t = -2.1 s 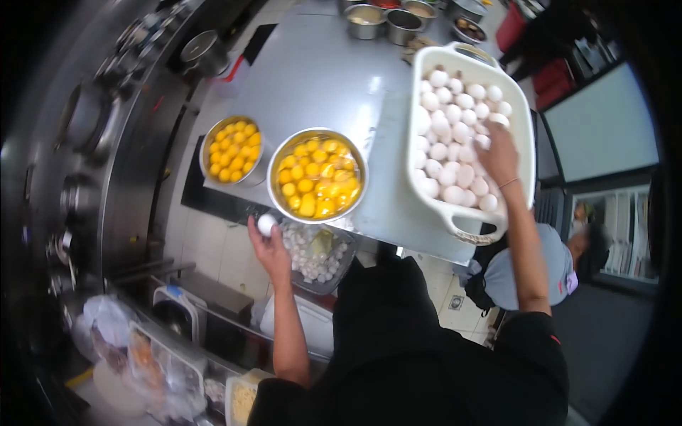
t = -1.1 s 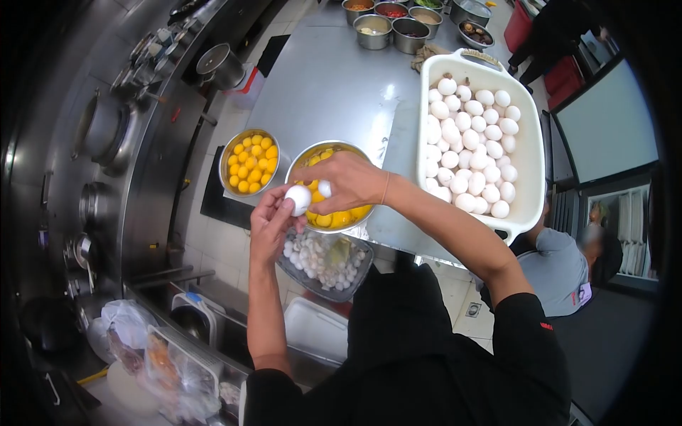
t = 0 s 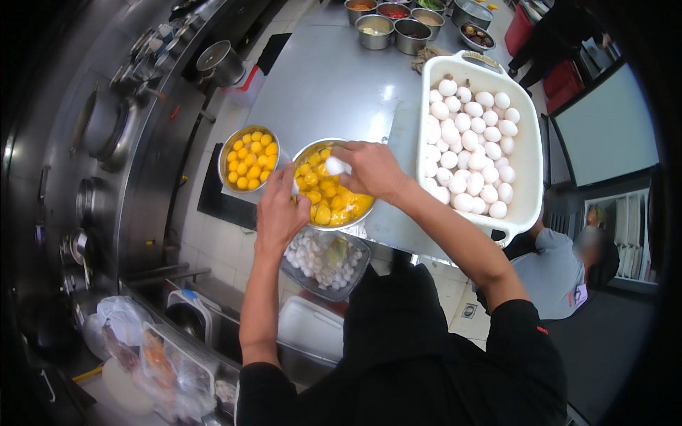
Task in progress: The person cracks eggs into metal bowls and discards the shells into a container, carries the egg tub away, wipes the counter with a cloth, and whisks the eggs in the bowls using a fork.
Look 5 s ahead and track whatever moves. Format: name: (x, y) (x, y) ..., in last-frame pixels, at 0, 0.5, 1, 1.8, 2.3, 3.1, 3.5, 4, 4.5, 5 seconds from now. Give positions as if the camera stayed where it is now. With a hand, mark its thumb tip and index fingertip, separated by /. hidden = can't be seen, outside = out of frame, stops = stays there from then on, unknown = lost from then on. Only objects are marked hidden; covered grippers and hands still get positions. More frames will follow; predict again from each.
white egg: (343, 167) (306, 256) (275, 224) (289, 197) (311, 182) (282, 208) hidden hidden hidden hidden
white egg: hidden hidden hidden (338, 180) (335, 180) (324, 190) (297, 207) (274, 222) (275, 213) (307, 191)
white egg: hidden hidden hidden hidden hidden hidden hidden (448, 134) (423, 131) (328, 187)
left hand: (299, 195)/(289, 163) (315, 270)/(301, 244) (280, 221)/(267, 214) (279, 194)/(284, 184) (314, 190)/(311, 170) (290, 216)/(277, 187) (323, 281)/(309, 256) (282, 225)/(264, 216) (273, 217)/(269, 203) (306, 201)/(303, 180)
right hand: (342, 177)/(337, 158) (294, 254)/(300, 233) (502, 133)/(498, 116) (321, 196)/(304, 165) (322, 193)/(309, 170) (326, 206)/(325, 178) (288, 248)/(300, 232) (451, 145)/(443, 124) (419, 115)/(405, 108) (319, 202)/(304, 180)

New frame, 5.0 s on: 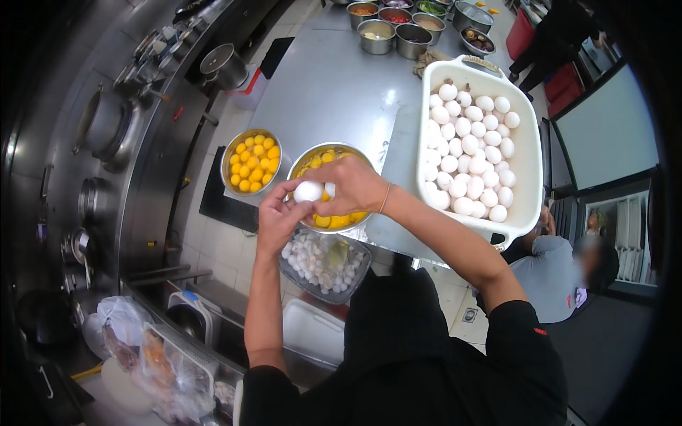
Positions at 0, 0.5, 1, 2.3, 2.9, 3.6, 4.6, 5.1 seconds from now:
white egg: (308, 193) (317, 185) (275, 226) hidden hidden hidden hidden hidden
white egg: (329, 190) (337, 186) (323, 220) (275, 214) (308, 187) (306, 181) hidden hidden
white egg: hidden hidden hidden (432, 134) (328, 186) (333, 178) (279, 228) (278, 215)
left hand: (308, 203)/(304, 182) (321, 190)/(317, 170) (281, 233)/(270, 208) (276, 217)/(270, 204) (310, 200)/(305, 178) (303, 191)/(305, 168) (285, 231)/(270, 222) (286, 219)/(269, 207)
right hand: (320, 204)/(305, 182) (330, 195)/(317, 174) (316, 231)/(313, 210) (422, 121)/(419, 123) (321, 201)/(305, 178) (337, 186)/(321, 162) (504, 123)/(509, 107) (494, 94)/(485, 93)

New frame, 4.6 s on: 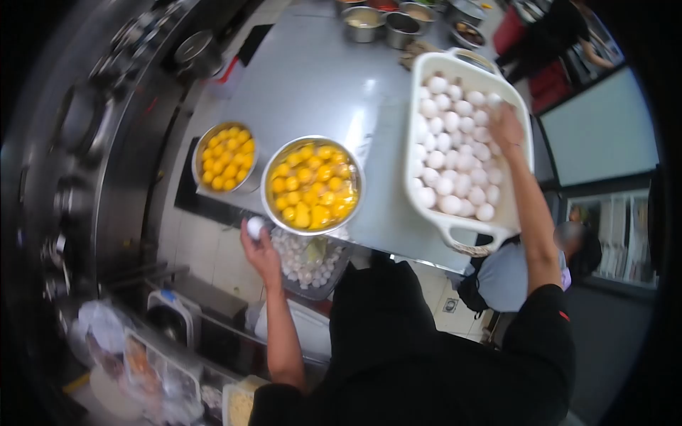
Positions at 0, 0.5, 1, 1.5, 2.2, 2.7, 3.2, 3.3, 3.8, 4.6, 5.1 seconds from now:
white egg: (256, 227) (254, 214) (279, 191) (294, 182) (253, 269) hidden hidden hidden hidden hidden hidden
white egg: hidden (481, 97) (310, 178) (318, 181) (288, 259) (258, 232) (255, 220) (255, 219) (280, 192) (291, 185) (286, 176)
left hand: (261, 231)/(246, 221) (263, 218)/(245, 206) (271, 191)/(271, 175) (297, 191)/(293, 169) (262, 277)/(245, 250) (262, 236)/(249, 225) (259, 222)/(248, 210) (252, 224)/(249, 208) (283, 201)/(277, 176) (290, 191)/(294, 173) (287, 187)/(289, 164)
right hand: (493, 119)/(499, 104) (488, 91)/(478, 89) (298, 201)/(278, 171) (308, 192)/(291, 171) (270, 278)/(280, 244) (300, 256)/(306, 231) (316, 239)/(310, 216) (301, 234)/(288, 206) (291, 207)/(271, 183) (299, 203)/(282, 178) (305, 183)/(282, 163)

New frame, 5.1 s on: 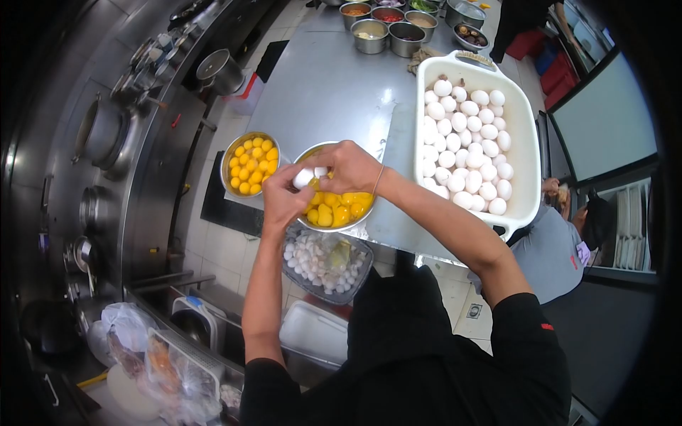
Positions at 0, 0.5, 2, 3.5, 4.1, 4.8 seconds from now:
white plastic egg tub: (475, 145) (475, 145) (508, 146) (517, 151) (506, 150) (507, 119)
white egg: (307, 177) (265, 247) hidden hidden hidden hidden
left hand: (308, 187)/(309, 166) (272, 251)/(259, 233) (464, 179)/(453, 163) (479, 149)/(475, 150) (480, 156)/(475, 159) (483, 120)/(479, 130)
right hand: (323, 182)/(303, 165) (316, 269)/(302, 240) (550, 167)/(542, 146) (548, 190)/(551, 185) (536, 163)/(536, 162) (516, 124)/(527, 137)

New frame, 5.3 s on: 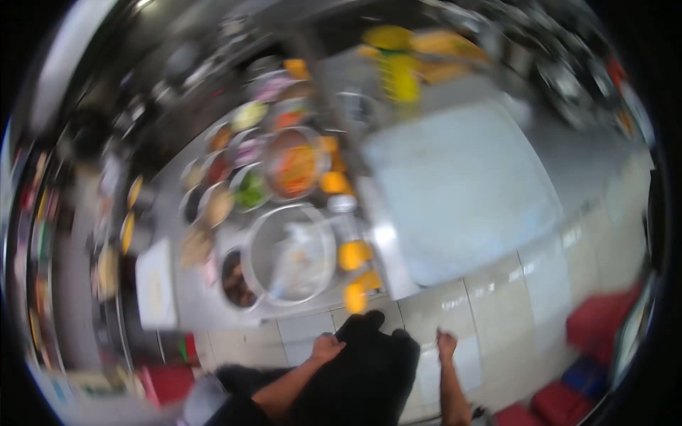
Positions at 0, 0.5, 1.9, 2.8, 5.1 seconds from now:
crumpled tan cloth: (196, 245) (196, 245) (134, 220) (133, 276) (133, 276)
left hand: (344, 341)/(336, 340) (292, 364)/(289, 357) (167, 343)/(170, 341) (78, 322)/(77, 319) (55, 326)/(50, 319)
right hand: (439, 327)/(436, 334) (240, 361)/(233, 344) (126, 234)/(119, 221) (81, 301)/(76, 299) (65, 314)/(61, 309)

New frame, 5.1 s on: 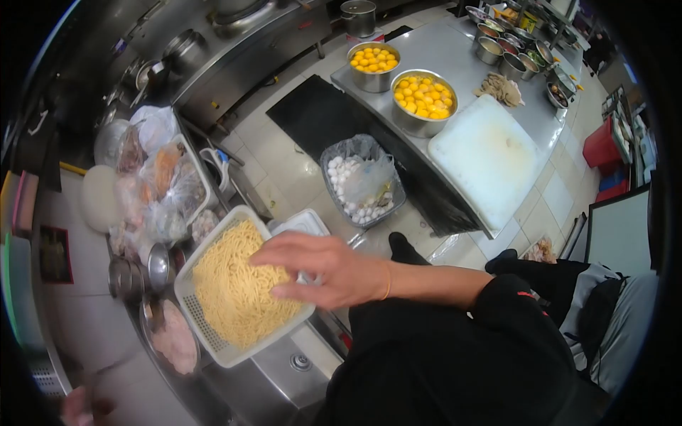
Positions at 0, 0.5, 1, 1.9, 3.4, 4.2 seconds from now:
large metal fork: hidden (410, 87) (401, 89) (411, 101) (410, 98) (412, 94)
left hand: (162, 420)/(110, 375) (395, 124)/(392, 124) (382, 98)/(378, 105) (410, 95)/(399, 98) stops
right hand: (276, 291)/(253, 259) (412, 100)/(400, 107) (432, 115)/(431, 113) (454, 118)/(458, 113) stops

